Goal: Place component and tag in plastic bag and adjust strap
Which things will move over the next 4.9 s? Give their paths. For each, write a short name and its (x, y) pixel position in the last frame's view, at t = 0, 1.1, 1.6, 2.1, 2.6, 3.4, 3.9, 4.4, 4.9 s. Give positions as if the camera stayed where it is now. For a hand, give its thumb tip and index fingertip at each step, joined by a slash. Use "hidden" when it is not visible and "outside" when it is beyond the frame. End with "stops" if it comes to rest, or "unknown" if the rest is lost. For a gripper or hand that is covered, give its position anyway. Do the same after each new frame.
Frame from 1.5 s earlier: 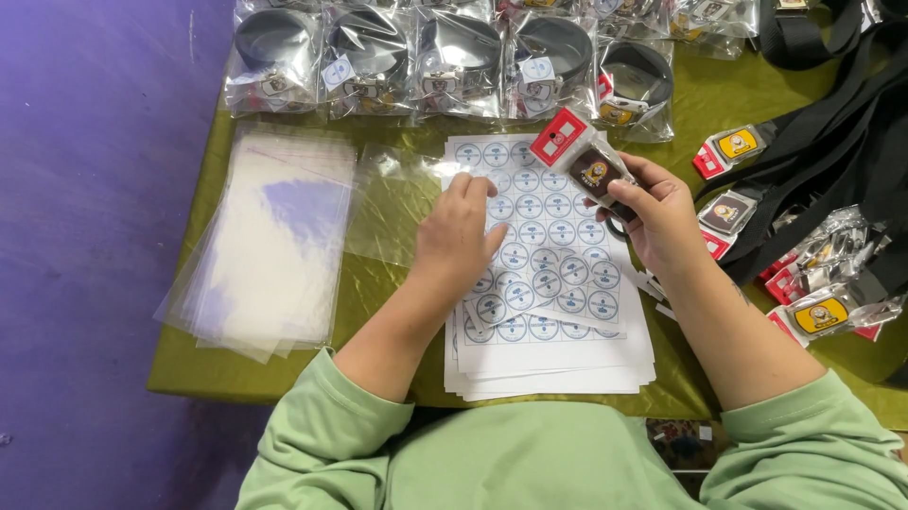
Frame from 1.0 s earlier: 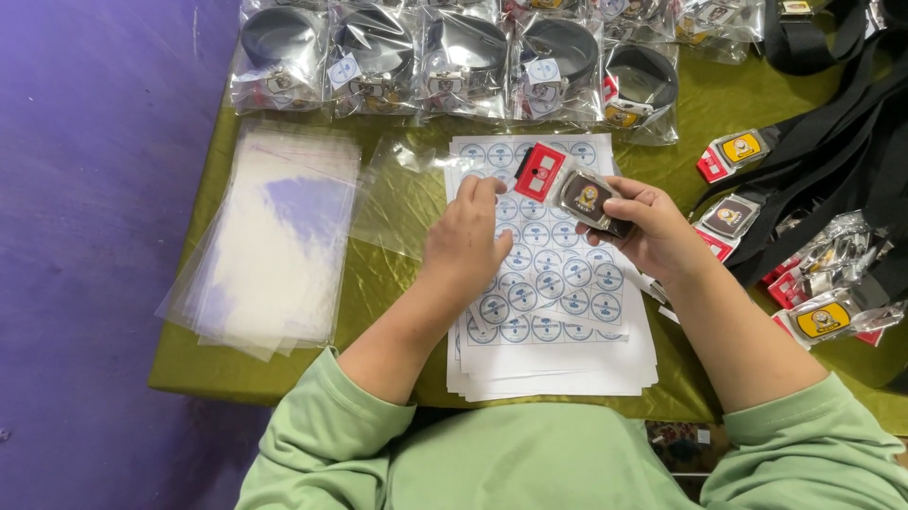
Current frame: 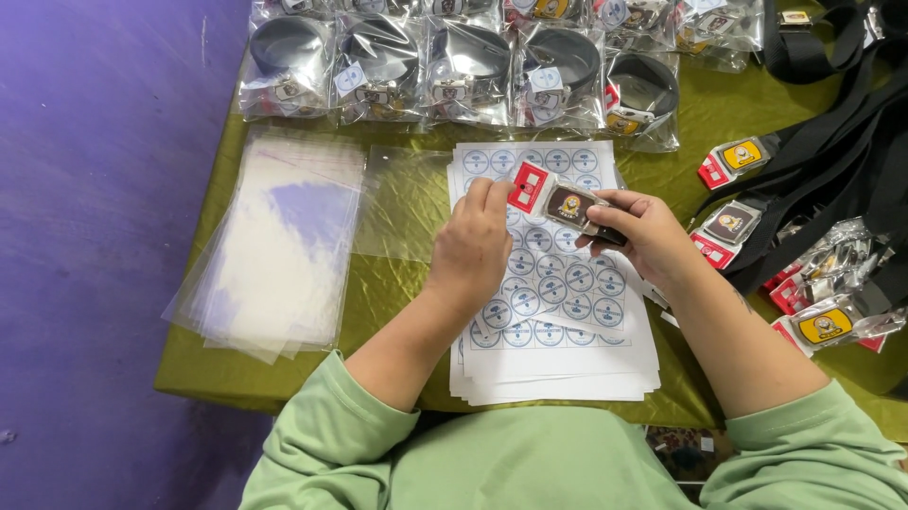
black belt with buckle and red tag: (569, 205) (597, 168) (595, 202) (568, 193) (576, 189) (574, 191) (562, 187) (547, 195) (550, 192)
clear plastic bag: (423, 203) (447, 54) (452, 82) (471, 99) (464, 109) (504, 134) (518, 158) (522, 170) (529, 169)
left hand: (495, 228)/(510, 193) (408, 83)/outside (483, 176)/(505, 130) (502, 183)/(526, 135) (503, 190)/(534, 140) (548, 221)/(583, 181) (589, 253)/(634, 223) (579, 251)/(620, 218) (584, 257)/(625, 228)
right hand: (588, 214)/(580, 200) (619, 183)/(605, 178) (630, 224)/(602, 191) (589, 205)/(578, 188) (585, 211)/(593, 180) (570, 225)/(591, 186) (582, 215)/(595, 192) (566, 226)/(569, 205) (560, 222)/(574, 199)

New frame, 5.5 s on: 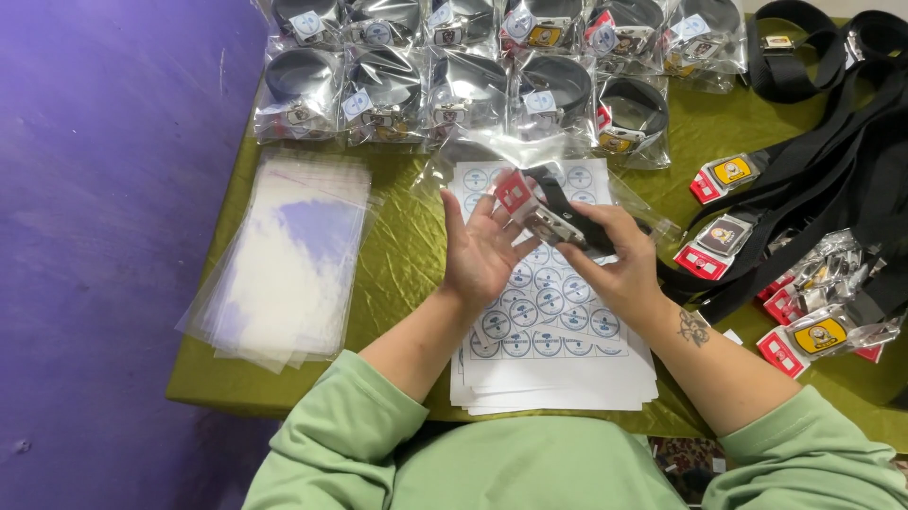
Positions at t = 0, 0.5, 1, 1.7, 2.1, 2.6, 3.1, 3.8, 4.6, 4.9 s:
black belt with buckle and red tag: (553, 211) (539, 215) (534, 207) (539, 206) (538, 210) (545, 206) (547, 205) (543, 197) (552, 189) (525, 186)
clear plastic bag: (539, 195) (546, 217) (537, 213) (551, 222) (554, 225) (559, 226) (565, 227) (569, 228) (584, 225) (566, 216)
left hand: (435, 190)/(511, 172) (494, 207)/(521, 198) (491, 196)/(521, 185) (462, 191)/(510, 173) (498, 204)/(527, 190) (534, 219)/(537, 197) (498, 204)/(528, 193) (508, 210)/(524, 200) (480, 204)/(538, 190) (480, 196)/(517, 186)
right hand: (557, 249)/(575, 205) (545, 268)/(568, 198) (563, 251)/(545, 229) (560, 255)/(550, 240) (555, 264)/(548, 244) (548, 267)/(541, 236) (552, 270)/(553, 241) (557, 257)/(553, 228) (574, 239)/(568, 230) (581, 231)/(576, 219)

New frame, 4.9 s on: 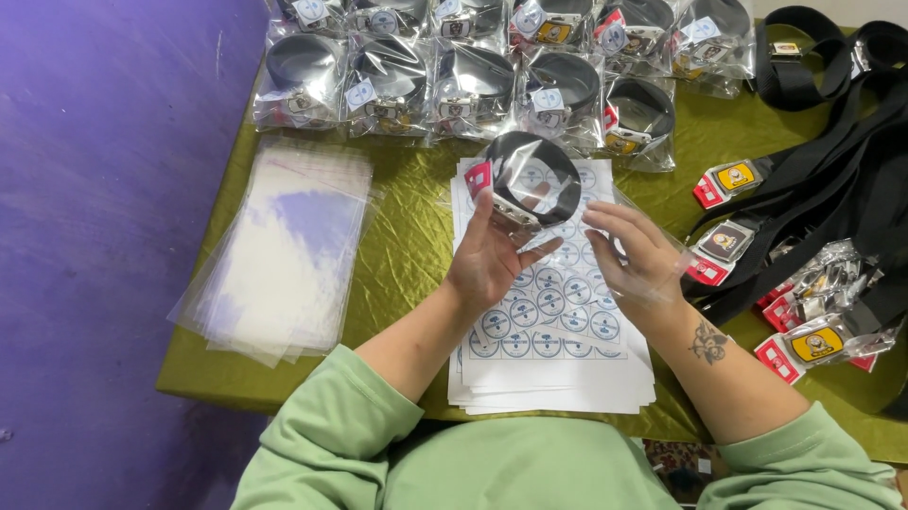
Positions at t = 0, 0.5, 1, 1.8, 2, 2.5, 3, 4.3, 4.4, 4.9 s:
black belt with buckle and red tag: (529, 181) (496, 169) (504, 166) (518, 184) stops
clear plastic bag: (570, 213) (540, 188) (544, 178) (560, 181) (569, 181) stops
black-handled scissors: (639, 236) (639, 236) (639, 236) (639, 236) (639, 236) (629, 222) (635, 230) (661, 215) (689, 203) (672, 191)
strip of round blue logo labels: (536, 307) (536, 307) (536, 307) (536, 307) (536, 307) (543, 300) (515, 201) (539, 238) (549, 221) (530, 215)
left hand: (485, 190)/(521, 181) (442, 182)/(488, 169) (434, 172)/(490, 164) (522, 214)/(510, 211) (540, 297)/(518, 275) (524, 304)/(531, 291) (510, 202)/(506, 192) (534, 234)/(537, 212) (421, 173)/(522, 164) (581, 245)/(575, 237)
right hand: (585, 229)/(581, 216) (701, 215)/(607, 190) (656, 195)/(634, 188) (722, 158)/(725, 162) (683, 214)/(684, 219) (640, 243)/(656, 227) (658, 243)/(685, 259) (598, 218)/(613, 203) (616, 204)/(630, 189) (597, 202)/(618, 189)

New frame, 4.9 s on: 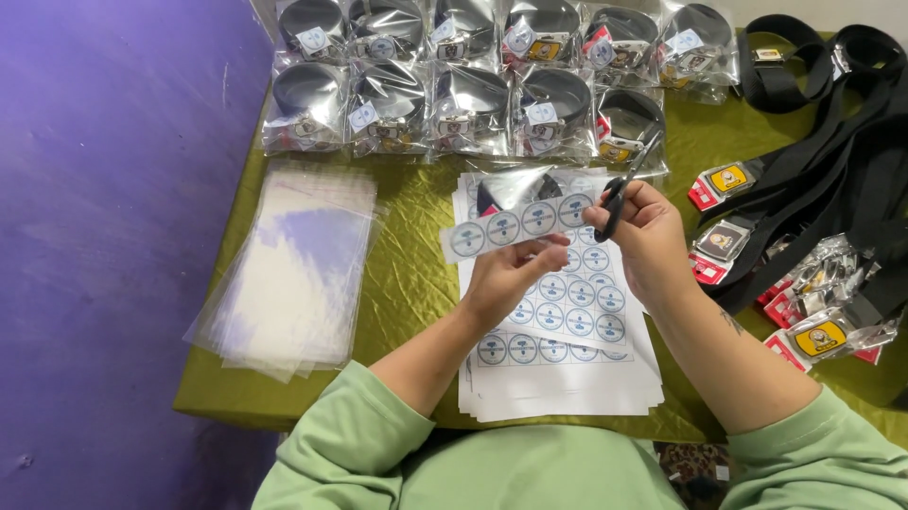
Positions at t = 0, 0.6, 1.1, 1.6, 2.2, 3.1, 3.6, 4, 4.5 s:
black-handled scissors: (620, 194) (535, 287) (544, 270) (548, 270) (548, 271) (545, 272) stops
strip of round blue logo labels: (518, 225) (472, 205) (497, 225) (506, 233) (506, 234) (501, 232) (497, 237) stops
left hand: (569, 252)/(565, 245) (500, 219)/(504, 223) (529, 245)/(512, 217) (539, 261)/(518, 229) (542, 253)/(524, 226) (530, 258)/(513, 229) (526, 251)/(508, 221) (519, 254)/(502, 226) (520, 248)/(510, 221)
right hand: (583, 210)/(603, 197) (529, 323)/(516, 293) (537, 303)/(519, 279) (538, 300)/(525, 274) (537, 299)/(526, 279) (528, 292)/(528, 290) (525, 295)/(527, 295) stops

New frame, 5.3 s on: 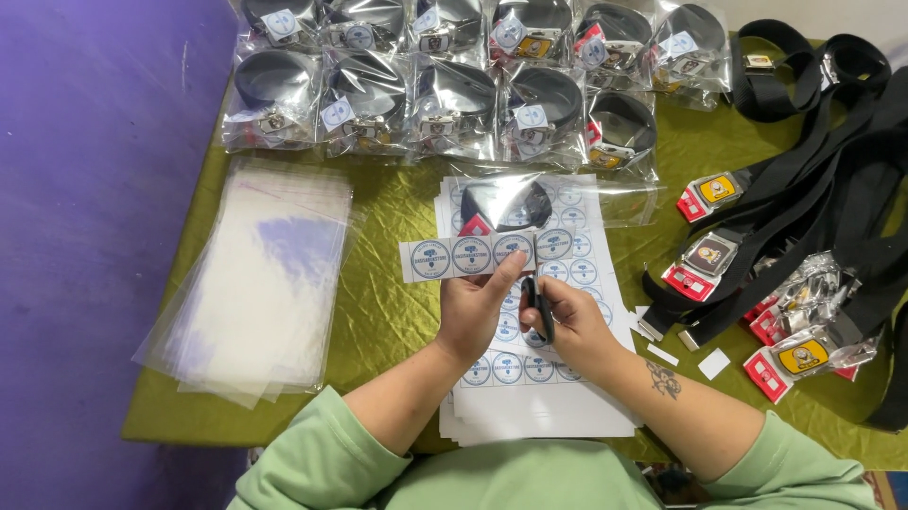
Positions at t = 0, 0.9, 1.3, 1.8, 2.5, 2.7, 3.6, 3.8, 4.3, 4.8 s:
clear plastic bag: (553, 204) (553, 204) (553, 204) (553, 204) (553, 204) (553, 204) (545, 201) (542, 200) (536, 212) (537, 216)
black-handled scissors: (538, 293) (538, 296) (537, 297) (547, 301) (533, 320) stops
strip of round blue logo labels: (487, 254) (490, 256) (490, 256) (442, 221) (512, 254) (518, 265) hidden hidden hidden hidden
single round blue logo tag: (555, 244) (556, 250) (552, 250) (502, 210) (571, 273) (572, 278) (650, 201) (605, 206) (559, 243) (532, 227)
left hand: (519, 268)/(500, 233) (518, 268)/(509, 240) (520, 264)/(504, 235) (473, 238)/(466, 224) (547, 277)/(535, 261) (554, 270)/(542, 234) (461, 218)/(451, 205) (458, 219)/(453, 203) (464, 244)/(446, 201) (469, 246)/(464, 238)
right hand: (517, 311)/(519, 312) (521, 307)/(523, 314) (522, 306)/(523, 317) (570, 318)/(565, 294) (561, 271)/(560, 255) (562, 275)/(560, 270) (658, 199)/(656, 193) (612, 203)/(604, 193) (563, 236)/(553, 227) (546, 220)/(534, 223)

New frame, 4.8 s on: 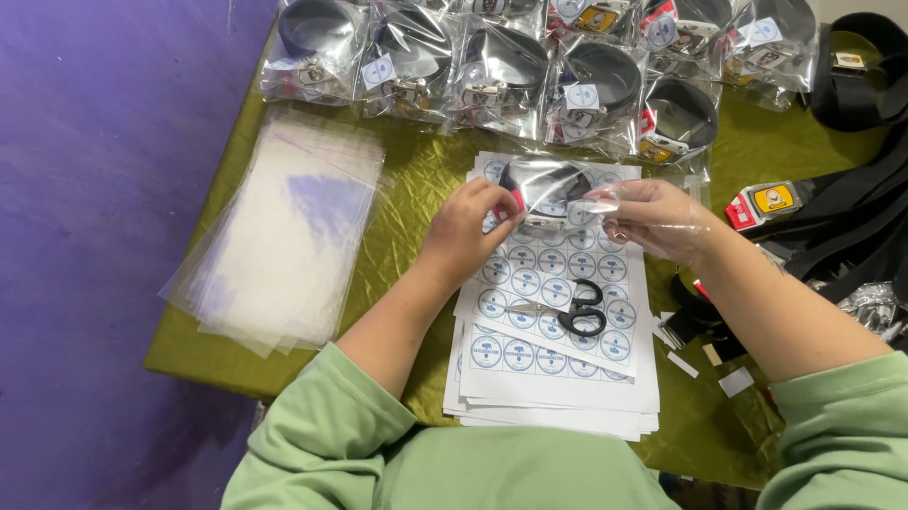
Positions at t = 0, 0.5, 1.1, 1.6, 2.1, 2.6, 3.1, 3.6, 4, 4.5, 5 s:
black belt with buckle and red tag: (545, 194) (547, 196) (544, 199) (546, 200) (543, 199) (547, 201) (546, 199) (547, 198) (552, 198) (570, 195) (588, 227)
clear plastic bag: (590, 201) (593, 212) (593, 211) (595, 218) (592, 217) (594, 217) (594, 215) (594, 217) (597, 215) (618, 199) (623, 205)
single round blue logo tag: (585, 213) (558, 229) (541, 225) (535, 223) (530, 221) (524, 217) (522, 216) (520, 216) (529, 213) (536, 212) (577, 262)
left hand: (517, 224)/(513, 215) (525, 226)/(527, 185) (547, 254)/(520, 174) (549, 250)/(518, 174) (544, 243)/(504, 167) (546, 246)/(505, 163) (546, 247)/(510, 163) (547, 247)/(510, 164) (548, 247)/(524, 173) (572, 222)/(538, 169) (560, 189)/(540, 177)
right hand: (601, 207)/(588, 208) (578, 225)/(564, 223) (567, 224)/(551, 216) (555, 211)/(550, 219) (559, 216)/(558, 234) (560, 222)/(536, 226) (565, 215)/(533, 212) (566, 215)/(533, 212) (598, 215)/(548, 211) (759, 268)/(777, 250) (662, 243)/(654, 235)

